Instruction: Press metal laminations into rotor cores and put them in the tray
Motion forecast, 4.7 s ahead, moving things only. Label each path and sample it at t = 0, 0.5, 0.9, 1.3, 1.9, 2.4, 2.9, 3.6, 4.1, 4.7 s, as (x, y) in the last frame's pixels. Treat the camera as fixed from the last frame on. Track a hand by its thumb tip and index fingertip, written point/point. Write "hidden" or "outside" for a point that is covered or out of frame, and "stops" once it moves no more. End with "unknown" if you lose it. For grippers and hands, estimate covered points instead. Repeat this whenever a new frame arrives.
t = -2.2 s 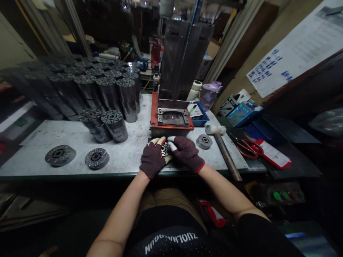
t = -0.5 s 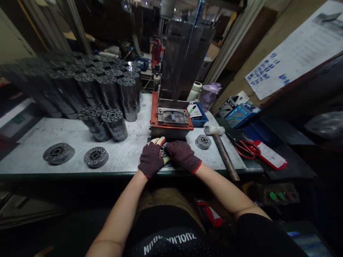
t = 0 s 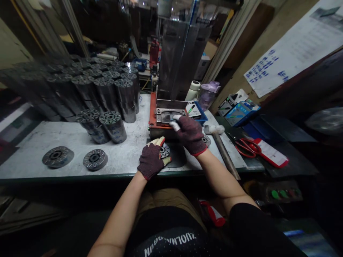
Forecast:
right hand: (171, 124)/(171, 121) (163, 148)/(163, 146) (165, 143)/(163, 145) (174, 138)/(171, 138) (166, 145)/(165, 144) (170, 124)/(171, 114) (167, 126)/(169, 115) (165, 148)/(162, 146) (165, 145)/(165, 145) (167, 124)/(167, 119)

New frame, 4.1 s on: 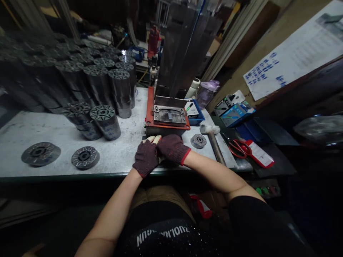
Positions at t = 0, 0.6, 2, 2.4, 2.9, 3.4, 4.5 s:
right hand: (161, 144)/(161, 143) (165, 122)/(164, 117) (164, 152)/(161, 146) (159, 149)/(157, 145) (165, 122)/(166, 117) (163, 150)/(160, 146) (161, 148)/(158, 143)

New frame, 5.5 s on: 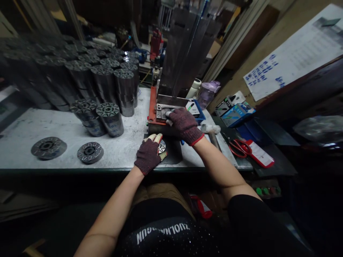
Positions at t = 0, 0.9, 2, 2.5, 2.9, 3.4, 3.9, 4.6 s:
left hand: (165, 152)/(162, 135) (164, 152)/(162, 135) (164, 152)/(167, 140) (165, 153)/(162, 135) stops
right hand: (168, 122)/(168, 119) (166, 120)/(168, 112) (166, 121)/(168, 111) (166, 142)/(163, 138) (161, 147)/(158, 144) (167, 123)/(169, 113) (167, 141)/(164, 136) (168, 144)/(164, 141)

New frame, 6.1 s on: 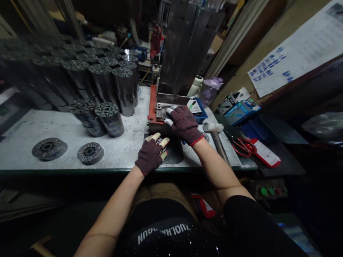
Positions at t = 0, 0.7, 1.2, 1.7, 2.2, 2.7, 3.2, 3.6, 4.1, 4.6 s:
left hand: (165, 151)/(168, 140) (164, 152)/(161, 134) (165, 151)/(161, 133) (165, 151)/(160, 134) (166, 150)/(159, 132) (165, 150)/(166, 136) (162, 152)/(162, 133) stops
right hand: (166, 118)/(167, 111) (163, 143)/(162, 138) (168, 121)/(168, 116) (163, 144)/(163, 140) (163, 135)/(164, 130) (169, 123)/(168, 120) (160, 145)/(159, 143) (167, 119)/(169, 110) (166, 119)/(167, 113) (165, 147)/(164, 143)

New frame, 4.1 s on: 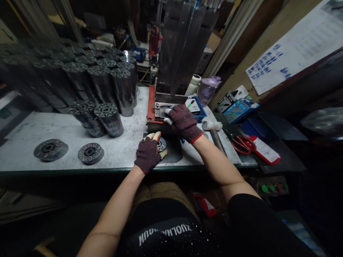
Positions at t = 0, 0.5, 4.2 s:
right hand: (165, 119)/(166, 113) (164, 147)/(163, 143) unknown

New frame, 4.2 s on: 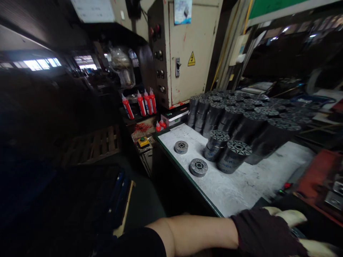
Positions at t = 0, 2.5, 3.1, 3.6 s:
slotted metal rotor core: hidden (298, 251) (290, 248) (308, 253)

